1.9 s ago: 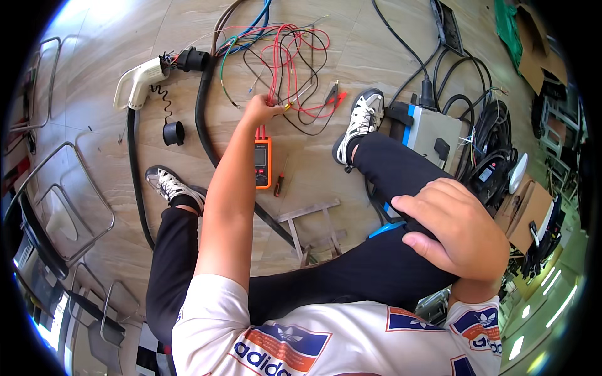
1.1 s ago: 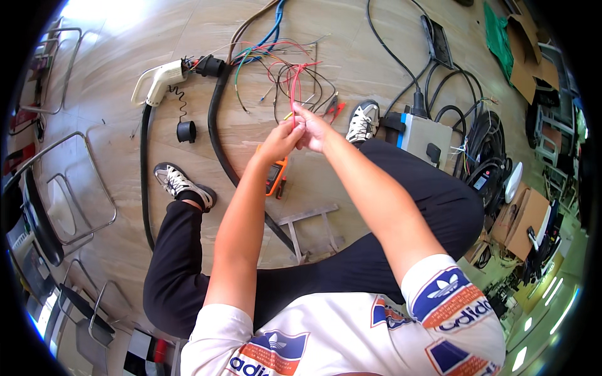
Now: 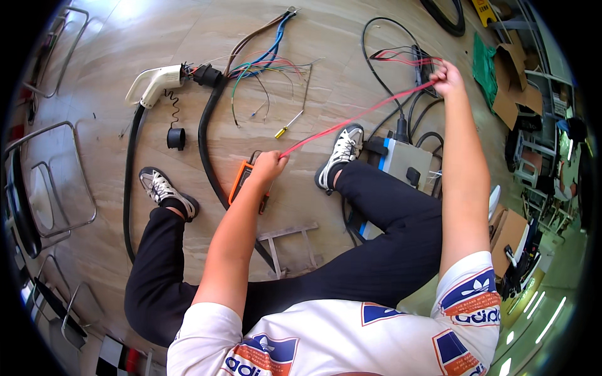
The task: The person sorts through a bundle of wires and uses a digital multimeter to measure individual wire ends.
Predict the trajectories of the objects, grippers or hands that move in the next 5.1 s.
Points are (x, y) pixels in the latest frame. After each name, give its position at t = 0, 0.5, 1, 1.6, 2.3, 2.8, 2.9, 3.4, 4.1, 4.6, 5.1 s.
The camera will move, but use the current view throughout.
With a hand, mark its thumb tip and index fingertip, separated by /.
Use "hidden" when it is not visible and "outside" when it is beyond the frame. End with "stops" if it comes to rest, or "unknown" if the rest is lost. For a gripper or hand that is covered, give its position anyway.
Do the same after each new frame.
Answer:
orange digital multimeter: (244, 181) (244, 181) (244, 181) (249, 177) (263, 174) (296, 176) (298, 174) (271, 170) stops
red and black test leads: (367, 111) (340, 124) (343, 106) stops
thick black cable with multicolored wire bundle: (239, 71) (239, 71) (231, 75) (232, 77) (231, 130) (232, 132) (233, 130) (241, 125) (241, 124) (221, 118) (223, 126)
left hand: (287, 156)/(279, 160) (246, 114)/(243, 113) (208, 146)/(197, 141) (211, 155)/(201, 153) (225, 211)/(213, 209) (228, 152)/(227, 151) (230, 146)/(230, 143) (238, 132)/(237, 121) (247, 130)/(240, 126) (231, 112)/(228, 119) (230, 123)/(234, 120)
right hand: (439, 58)/(439, 62) (385, 97)/(384, 101) (295, 136)/(291, 122) (252, 196)/(241, 189) (258, 195)/(254, 186) (279, 199)/(281, 192) (279, 197)/(281, 192) (268, 189)/(271, 183) (263, 190)/(265, 186) (239, 137)/(243, 127) (226, 111)/(224, 109)

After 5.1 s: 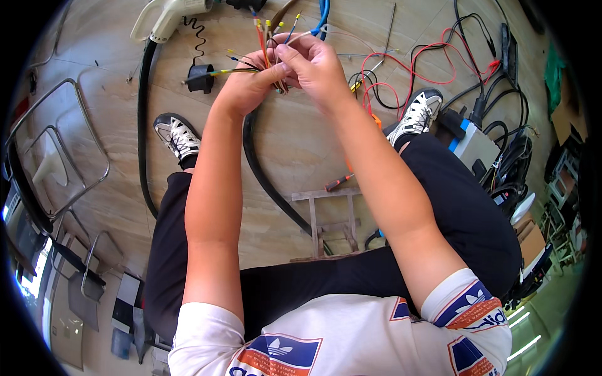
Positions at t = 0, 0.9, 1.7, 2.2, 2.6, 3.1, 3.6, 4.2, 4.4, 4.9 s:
thick black cable with multicolored wire bundle: (275, 66) (285, 74) (298, 78) (297, 83) (297, 83) (298, 82) (297, 82) (298, 80) stops
left hand: (287, 63)/(292, 59) (295, 74)/(294, 65) (281, 49)/(281, 45) (284, 52)/(287, 49) (282, 52)/(286, 53) (268, 64)/(279, 68) (284, 46)/(288, 47) (283, 51)/(285, 39) (278, 47)/(279, 36) (284, 48)/(289, 38)
right hand: (283, 45)/(279, 41) (278, 74)/(276, 53) (309, 42)/(304, 44) (299, 60)/(298, 64) (307, 52)/(299, 53) (316, 50)/(311, 49) (316, 52)/(306, 47) (316, 47)/(314, 49) (331, 42)/(333, 37) (329, 37)/(303, 39)

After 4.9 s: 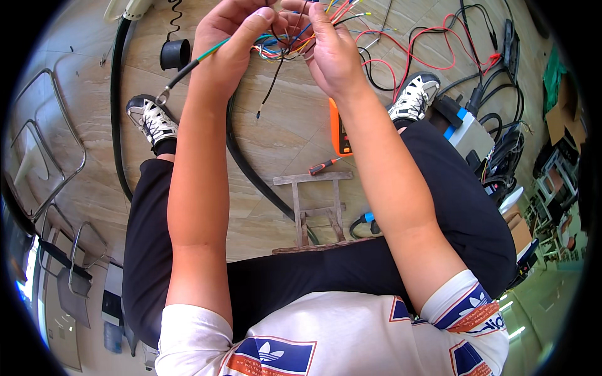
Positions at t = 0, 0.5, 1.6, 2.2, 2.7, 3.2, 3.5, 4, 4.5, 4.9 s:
thick black cable with multicolored wire bundle: (280, 45) (285, 49) (276, 41) (271, 37) (270, 37) (272, 44) (275, 52) (281, 55) (283, 63) (274, 59)
left hand: (265, 12)/(272, 1) (277, 12)/(285, 6) (225, 6)/outside outside (260, 49)/(257, 35) (268, 55)/(260, 49) (271, 67)/(254, 60) (273, 72)/(271, 61) (288, 92)/(278, 75) (267, 101)/(282, 85)
right hand: (320, 3)/(288, 5) (289, 16)/(264, 26) (351, 11)/(330, 17) (323, 31)/(324, 31) (313, 39)/(309, 28) (305, 47)/(306, 42) (308, 65)/(302, 61) (327, 49)/(326, 43) (319, 109)/(319, 109) (300, 93)/(289, 59)

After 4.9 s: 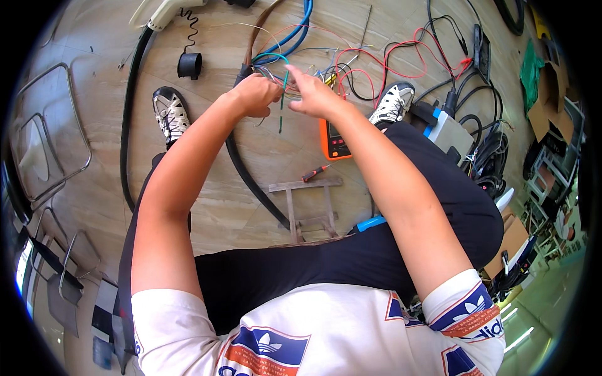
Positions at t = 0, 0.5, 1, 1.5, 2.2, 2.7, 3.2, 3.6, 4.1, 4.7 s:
thick black cable with multicolored wire bundle: (269, 73) (263, 75) (268, 77) (257, 87) (239, 62) (248, 57) (260, 47) (238, 34) (220, 49) (228, 55)
left hand: (263, 109)/(275, 96) (252, 114)/(254, 102) (269, 119)/(282, 110) (239, 118)/(243, 118) (222, 64)/(215, 72) (177, 18)/(190, 6) (258, 63)/(257, 64) (230, 38)/(243, 44) (212, 30)/(229, 32) (215, 39)/(243, 40)
right hand: (291, 101)/(281, 72) (299, 71)/(303, 59) (323, 45)/(315, 57) (241, 91)/(250, 87) (278, 73)/(285, 45) (240, 38)/(230, 44) (258, 20)/(252, 20) (227, 23)/(222, 17) (213, 34)/(206, 26) (225, 21)/(211, 29)

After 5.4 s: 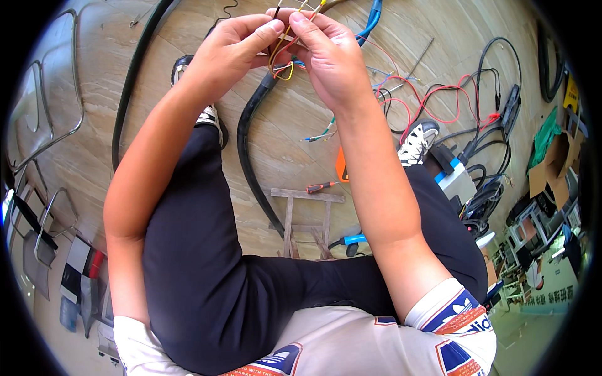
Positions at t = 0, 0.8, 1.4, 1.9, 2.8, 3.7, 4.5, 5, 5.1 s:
thick black cable with multicolored wire bundle: (284, 53) (288, 55) (290, 57) (302, 60) (316, 67) (299, 63) (304, 61) stops
left hand: (280, 24)/(293, 33) (280, 29)/(293, 29) (285, 37)/(293, 41) (279, 24)/(298, 23) (322, 44)/(336, 40) (276, 23)/(286, 29) (281, 32)/(296, 30) (274, 27)/(289, 28) (272, 26)/(287, 28)
right hand: (296, 12)/(277, 15) (292, 13)/(281, 12) (295, 15)/(282, 24) (326, 11)/(319, 11) (328, 6)/(325, 10) (330, 110)/(334, 105) (363, 24)/(339, 30) (358, 113)/(349, 112) (364, 134)/(349, 126)

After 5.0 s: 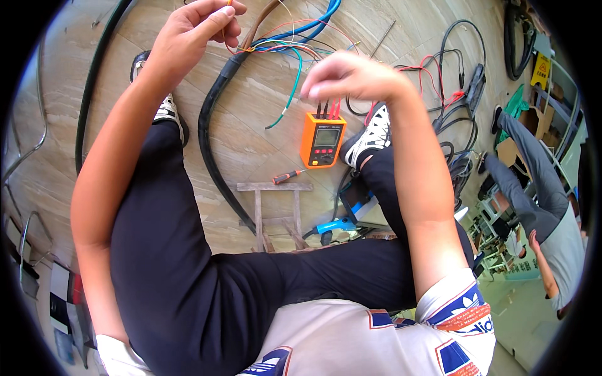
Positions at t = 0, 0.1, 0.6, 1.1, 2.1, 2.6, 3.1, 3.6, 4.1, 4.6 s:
thick black cable with multicolored wire bundle: (259, 45) (259, 44) (252, 47) (248, 51) (254, 51) (254, 50) (255, 48) stops
left hand: (229, 9)/(245, 10) (227, 9)/(242, 10) (217, 40)/(222, 51) (207, 49)/(211, 60) (223, 58)/(224, 69) (225, 50)/(229, 61) (226, 47)/(233, 59) (221, 34)/(232, 43) (218, 25)/(229, 33) (215, 23)/(229, 30)
right hand: (317, 91)/(308, 92) (324, 114)/(307, 108) (280, 33)/(270, 33) (271, 45)/(278, 43) (290, 41)/(291, 41) (285, 31)/(288, 28) (288, 25)/(289, 24) (291, 5)/(292, 4) outside outside

